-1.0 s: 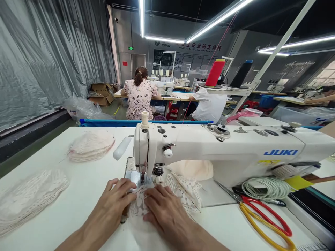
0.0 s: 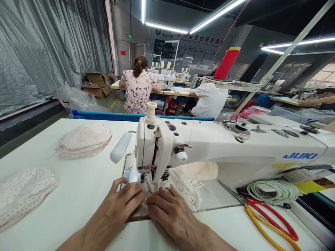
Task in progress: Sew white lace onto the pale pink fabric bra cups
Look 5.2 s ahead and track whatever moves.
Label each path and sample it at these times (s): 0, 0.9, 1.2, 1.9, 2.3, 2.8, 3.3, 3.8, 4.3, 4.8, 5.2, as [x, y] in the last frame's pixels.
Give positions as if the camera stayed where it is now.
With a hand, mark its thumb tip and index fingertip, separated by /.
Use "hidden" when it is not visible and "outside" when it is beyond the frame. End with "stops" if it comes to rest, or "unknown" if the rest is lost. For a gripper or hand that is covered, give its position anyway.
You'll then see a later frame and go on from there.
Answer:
white lace bra cup piece with sheer lining: [147, 192] [145, 194] [146, 190] [146, 183] [147, 183] [146, 181] outside [145, 245] [155, 221] [144, 195] [140, 189]
left hand: [132, 194]/[148, 194] [138, 199]/[144, 198] [137, 200]/[144, 199] [139, 190]/[149, 185] [138, 192]/[147, 187] [137, 193]/[146, 185] outside/[131, 250] [138, 208]/[138, 217] [148, 208]/[149, 202] [138, 176]/[137, 187] [140, 207]/[139, 214]
right hand: [155, 209]/[152, 217] [151, 209]/[147, 210] [151, 210]/[147, 213] [142, 227]/[147, 192] [141, 245]/[145, 200] [139, 225]/[144, 193] [182, 190]/[186, 189] [151, 207]/[157, 215] [161, 186]/[163, 191] [148, 196]/[152, 184] [138, 240]/[147, 202]

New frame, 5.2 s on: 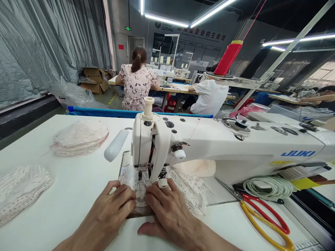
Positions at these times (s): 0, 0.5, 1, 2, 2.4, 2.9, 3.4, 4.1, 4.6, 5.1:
white lace bra cup piece with sheer lining: [137, 187] [135, 185] [135, 185] [134, 182] [131, 171] [132, 174] [132, 175] [126, 181] [86, 248] outside
left hand: [137, 204]/[136, 211] [128, 197]/[137, 204] [129, 199]/[135, 205] [133, 200]/[141, 201] [137, 190]/[143, 182] [128, 199]/[134, 195] [125, 198]/[129, 196] [114, 196]/[127, 197] unknown
right hand: [135, 237]/[144, 199] [152, 200]/[144, 203] [148, 205]/[144, 210] [140, 216]/[143, 210] [139, 217]/[142, 183] [138, 226]/[143, 196] [140, 219]/[143, 193] [135, 216]/[146, 189] [142, 238]/[137, 239] [143, 229]/[136, 230]

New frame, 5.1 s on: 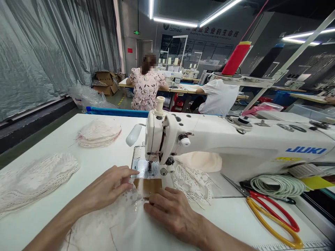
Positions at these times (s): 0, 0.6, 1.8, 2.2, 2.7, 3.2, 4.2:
white lace bra cup piece with sheer lining: [110, 223] [113, 221] [133, 178] [133, 169] [128, 164] [128, 163] [112, 175]
right hand: [154, 206]/[148, 208] [150, 203]/[146, 207] [147, 197]/[151, 186] [147, 198]/[150, 180] [150, 199]/[150, 184] [148, 202]/[150, 183] [127, 228]/[124, 203]

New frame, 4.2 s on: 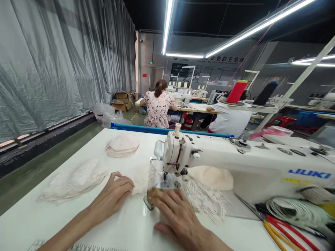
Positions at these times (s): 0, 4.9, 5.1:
white lace piece: [204, 198] [201, 220] outside
right hand: [152, 223]/[150, 202] outside/[190, 247] outside

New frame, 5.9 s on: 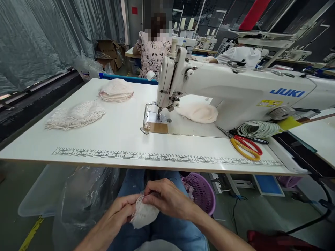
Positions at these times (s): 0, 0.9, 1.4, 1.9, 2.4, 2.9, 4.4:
white lace bra cup piece with sheer lining: [144, 212] [147, 216] [141, 215] [142, 220] [146, 230] [146, 223] [138, 220]
left hand: [138, 203]/[145, 197] [141, 209]/[145, 210] [136, 214]/[137, 215] [138, 212]/[135, 225] [138, 233]/[137, 241] [141, 234]/[134, 239] [131, 224]/[126, 235]
right hand: [144, 199]/[147, 201] [156, 220]/[152, 199] [150, 221]/[149, 218] [158, 227]/[154, 221] [159, 224]/[155, 226] [153, 228]/[150, 227] [157, 215]/[150, 203]

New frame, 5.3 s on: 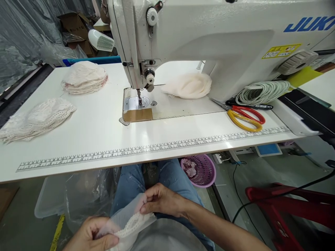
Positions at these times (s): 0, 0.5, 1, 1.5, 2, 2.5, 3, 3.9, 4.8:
white lace bra cup piece with sheer lining: [128, 224] [129, 226] [131, 227] [129, 229] [131, 233] [134, 226] [128, 226] [136, 215] [135, 217]
right hand: [142, 217]/[137, 213] [144, 221]/[137, 216] [145, 236]/[137, 224] [144, 231]/[142, 225] [146, 235]/[143, 228] [147, 227]/[144, 223] [145, 229]/[145, 222] [152, 217]/[152, 212] [148, 226]/[146, 216]

